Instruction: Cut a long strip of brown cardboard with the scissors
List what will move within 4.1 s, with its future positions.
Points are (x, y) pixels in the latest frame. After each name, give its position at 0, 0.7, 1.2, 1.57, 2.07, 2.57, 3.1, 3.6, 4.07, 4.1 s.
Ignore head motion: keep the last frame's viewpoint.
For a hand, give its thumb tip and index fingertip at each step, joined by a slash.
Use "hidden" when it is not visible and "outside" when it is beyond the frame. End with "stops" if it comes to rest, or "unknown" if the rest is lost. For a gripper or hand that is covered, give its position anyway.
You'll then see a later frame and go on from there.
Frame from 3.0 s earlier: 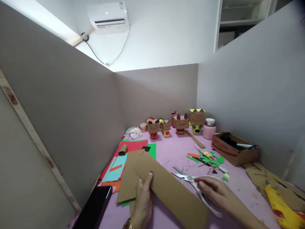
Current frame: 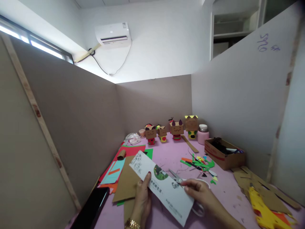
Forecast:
brown cardboard strip with white printed side: (161, 186) (166, 176) (171, 174) (171, 173) (170, 172) (170, 176) (170, 176) (180, 176) (181, 174) (179, 173)
left hand: (151, 173)/(151, 170) (171, 184)/(165, 173) (168, 181)/(163, 171) (164, 178)/(171, 175) (162, 178)/(171, 176) (162, 178)/(161, 170) (172, 179)/(161, 162) (187, 174)/(162, 158) (169, 164)/(155, 154) (168, 164)/(154, 154)
right hand: (184, 188)/(182, 185) (181, 190)/(177, 185) (184, 186)/(177, 173) (184, 186)/(178, 173) (182, 189)/(178, 177) (180, 191)/(175, 180) (179, 194)/(171, 190) unknown

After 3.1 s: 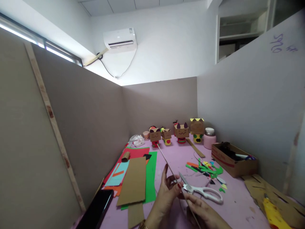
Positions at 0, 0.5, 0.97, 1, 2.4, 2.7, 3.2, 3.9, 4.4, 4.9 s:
brown cardboard strip with white printed side: (176, 181) (187, 181) (188, 179) (186, 178) (177, 182) (180, 184) (198, 171) (198, 170) (188, 171) (180, 169)
left hand: (179, 184)/(167, 166) (194, 179)/(168, 162) (175, 168)/(160, 157) (174, 168)/(160, 157) (168, 170)/(169, 166) (171, 173)/(173, 168) (187, 190)/(191, 181) (182, 183)/(184, 181) (183, 179)/(192, 185) (180, 181)/(181, 177)

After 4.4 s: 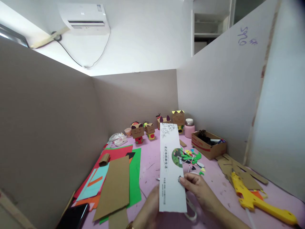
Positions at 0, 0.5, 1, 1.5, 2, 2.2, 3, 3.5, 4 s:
brown cardboard strip with white printed side: (172, 167) (164, 166) (155, 173) (131, 167) (127, 169) (128, 169) (116, 170) (120, 169) (117, 169)
white-handled scissors: (189, 205) (189, 205) (189, 205) (170, 187) (169, 187) (170, 185) (160, 187) (157, 187) (166, 191)
left hand: (168, 177)/(176, 179) (165, 179)/(165, 174) (155, 173)/(154, 169) (134, 169)/(132, 166) (128, 167)/(125, 164) (128, 167)/(125, 164) (115, 168)/(113, 165) (121, 167)/(118, 164) (117, 168)/(114, 165)
right hand: (179, 180)/(182, 189) (177, 179)/(176, 188) (175, 185)/(174, 191) (184, 197)/(180, 181) (189, 201)/(179, 189) (189, 196)/(179, 188) (180, 191)/(179, 190) (178, 196)/(178, 199) (178, 193)/(180, 204)

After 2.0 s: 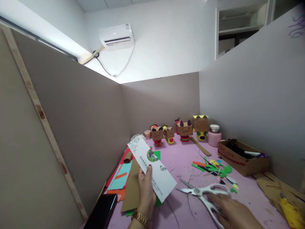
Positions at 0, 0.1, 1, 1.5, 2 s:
brown cardboard strip with white printed side: (152, 167) (152, 167) (141, 166) (146, 166) (142, 166)
white-handled scissors: (200, 193) (202, 191) (200, 189) (194, 188) (200, 195)
left hand: (153, 166)/(149, 162) (152, 165)/(150, 162) (141, 165)/(139, 161) (146, 164)/(143, 161) (142, 164)/(140, 162)
right hand: (218, 215)/(205, 199) (218, 210)/(205, 198) (209, 201)/(208, 200) (206, 207)/(206, 210) (205, 203)/(208, 216)

